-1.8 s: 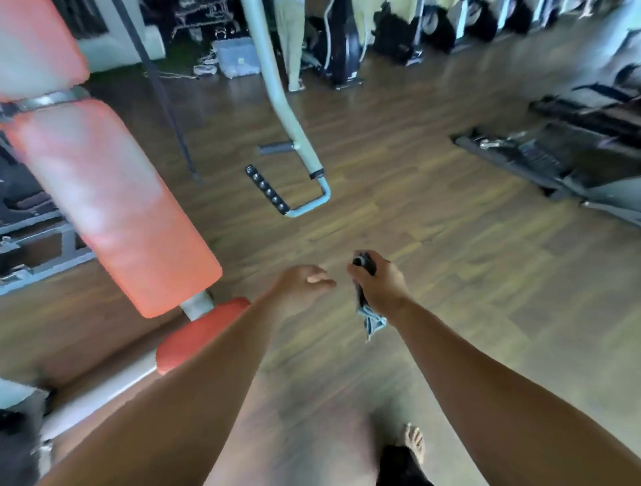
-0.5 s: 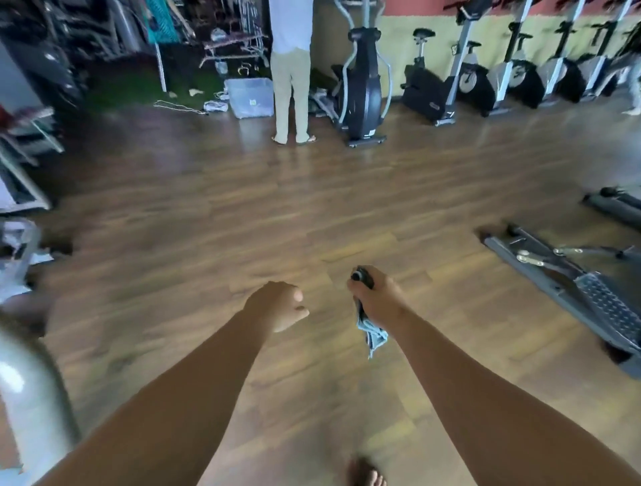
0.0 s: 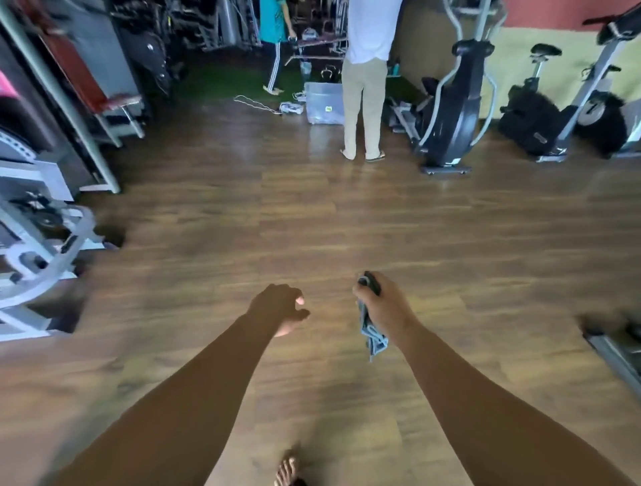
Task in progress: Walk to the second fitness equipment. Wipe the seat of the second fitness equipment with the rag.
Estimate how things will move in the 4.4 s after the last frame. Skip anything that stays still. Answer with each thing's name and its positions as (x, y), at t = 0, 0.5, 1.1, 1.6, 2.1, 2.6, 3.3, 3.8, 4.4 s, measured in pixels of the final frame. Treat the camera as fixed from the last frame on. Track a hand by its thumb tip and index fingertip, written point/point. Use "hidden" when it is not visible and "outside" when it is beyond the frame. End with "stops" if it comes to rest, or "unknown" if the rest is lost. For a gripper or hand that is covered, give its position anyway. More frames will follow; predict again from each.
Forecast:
gray folded rag: (369, 321) (329, 193) (276, 124) (249, 90) (224, 69) (205, 57) (154, 46) (132, 64) (124, 94)
left hand: (309, 310)/(303, 300) (288, 194)/(282, 194) (246, 129)/(242, 132) (228, 98)/(225, 100) (203, 77)/(201, 79) (188, 63)/(186, 65) (137, 53)/(137, 56) (122, 68)/(123, 71) (121, 96)/(117, 97)
right hand: (356, 286)/(363, 291) (319, 175)/(321, 177) (265, 112)/(265, 113) (241, 81)/(244, 85) (215, 60)/(218, 65) (199, 51)/(201, 55) (146, 42)/(149, 44) (123, 61)/(122, 64) (121, 93)/(120, 94)

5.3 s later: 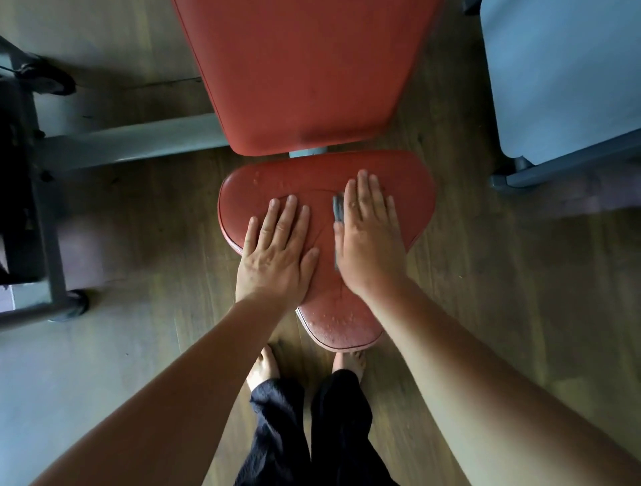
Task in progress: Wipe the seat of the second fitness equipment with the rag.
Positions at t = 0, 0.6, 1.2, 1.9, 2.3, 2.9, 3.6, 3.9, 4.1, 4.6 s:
gray folded rag: (338, 210) (338, 231) (396, 153) (350, 226) (342, 242) (323, 169) (305, 235) (279, 208) (278, 210) (240, 192)
left hand: (312, 247)/(300, 206) (312, 246)/(300, 206) (312, 244)/(300, 204) (312, 244)/(300, 203) (312, 245)/(299, 204) (312, 246)/(298, 206) (280, 237)/(253, 200) (277, 239)/(248, 203) (268, 242)/(238, 207) (263, 252)/(222, 222)
right hand: (342, 222)/(358, 185) (342, 242)/(350, 202) (401, 160)/(424, 130) (353, 232)/(368, 195) (346, 248)/(360, 211) (329, 179)/(335, 140) (315, 243)/(303, 208) (287, 211)/(273, 175) (286, 212)/(269, 180) (248, 196)/(230, 163)

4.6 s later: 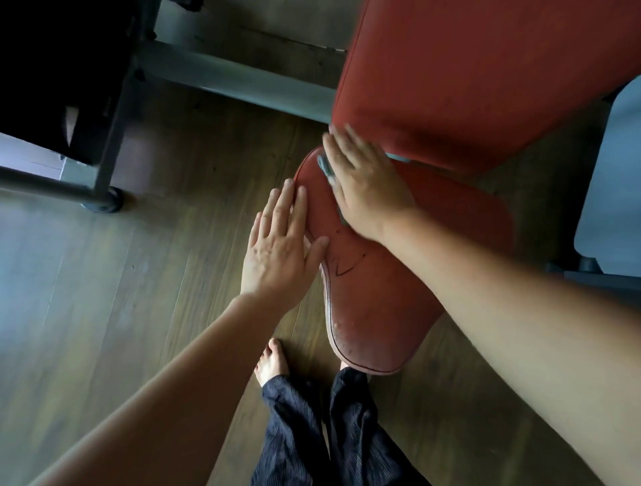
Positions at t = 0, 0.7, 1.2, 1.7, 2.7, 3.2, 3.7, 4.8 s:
gray folded rag: (325, 167) (312, 237) (317, 244) (317, 214) (335, 279) (361, 294) (344, 216) (331, 160)
left hand: (321, 234)/(295, 188) (314, 251)/(288, 211) (316, 259)/(290, 214) (320, 273)/(296, 228) (321, 291)/(304, 245) (324, 271)/(305, 225) (313, 244)/(292, 200) (302, 241)/(287, 196)
right hand: (332, 174)/(330, 135) (323, 236)/(308, 195) (330, 242)/(312, 204) (326, 222)/(321, 179) (342, 294)/(357, 251) (364, 309)/(379, 266) (349, 229)/(365, 188) (337, 170)/(344, 133)

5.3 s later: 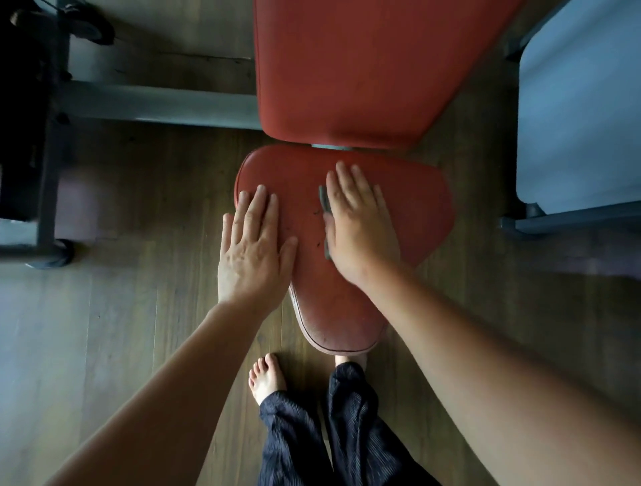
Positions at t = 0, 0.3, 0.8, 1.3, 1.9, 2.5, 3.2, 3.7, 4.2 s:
gray folded rag: (324, 202) (349, 184) (338, 275) (368, 229) (370, 220) (374, 243) (397, 287) (367, 338) (423, 252)
left hand: (289, 234)/(266, 195) (325, 233)/(311, 193) (326, 234)/(317, 194) (347, 245)/(342, 208) (347, 246)/(342, 209) (358, 246)/(351, 208) (366, 262)/(357, 215) (376, 273)/(371, 219) (376, 272)/(373, 220)
right hand: (328, 212)/(334, 174) (352, 197)/(362, 160) (342, 288)/(349, 247) (372, 239)/(380, 206) (369, 227)/(382, 191) (367, 238)/(372, 206) (410, 293)/(425, 263) (394, 332)/(418, 304) (428, 263)/(453, 248)

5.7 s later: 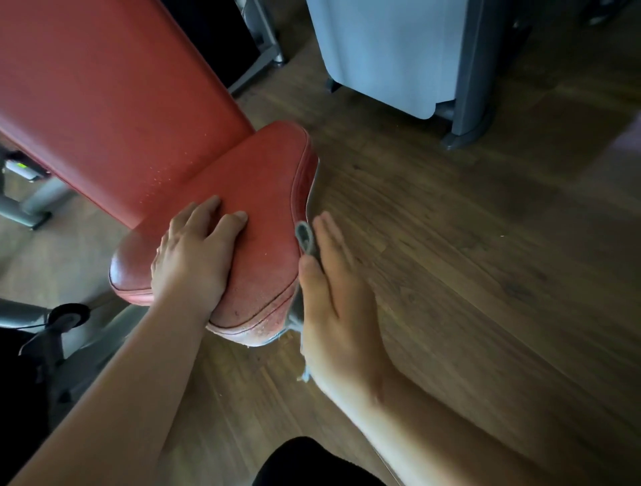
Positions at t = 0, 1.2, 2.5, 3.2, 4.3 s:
gray folded rag: (302, 256) (302, 256) (287, 233) (131, 381) (170, 323)
left hand: (234, 208)/(218, 189) (236, 205)/(219, 187) (232, 165)/(265, 140) (74, 370)/(119, 365) (178, 329)/(173, 301)
right hand: (305, 247)/(305, 208) (309, 211)/(312, 187) (255, 157)/(230, 129) (182, 272)/(167, 254) (193, 285)/(178, 271)

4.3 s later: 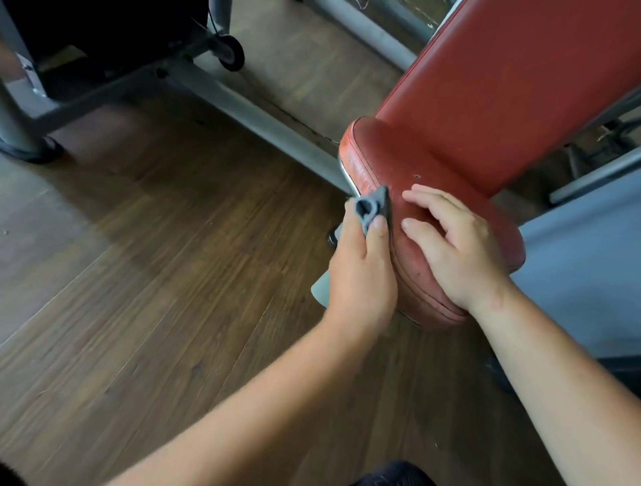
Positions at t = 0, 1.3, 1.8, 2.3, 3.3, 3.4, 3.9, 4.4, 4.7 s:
gray folded rag: (373, 208) (376, 201) (361, 142) (362, 134) (367, 122) (363, 122) (383, 220) (450, 151) hidden
left hand: (375, 219)/(390, 205) (376, 209)/(381, 184) (364, 142)/(344, 137) (364, 142)/(332, 121) (362, 133)/(342, 115) (360, 134)/(340, 118) (376, 224)/(394, 208) (442, 103)/(446, 129) unknown
right hand: (412, 220)/(404, 195) (411, 217)/(405, 193) (409, 219)/(403, 192) (408, 219)/(402, 194) (407, 219)/(404, 194) (406, 220)/(404, 194) (408, 222)/(403, 197) (481, 170)/(465, 166) outside

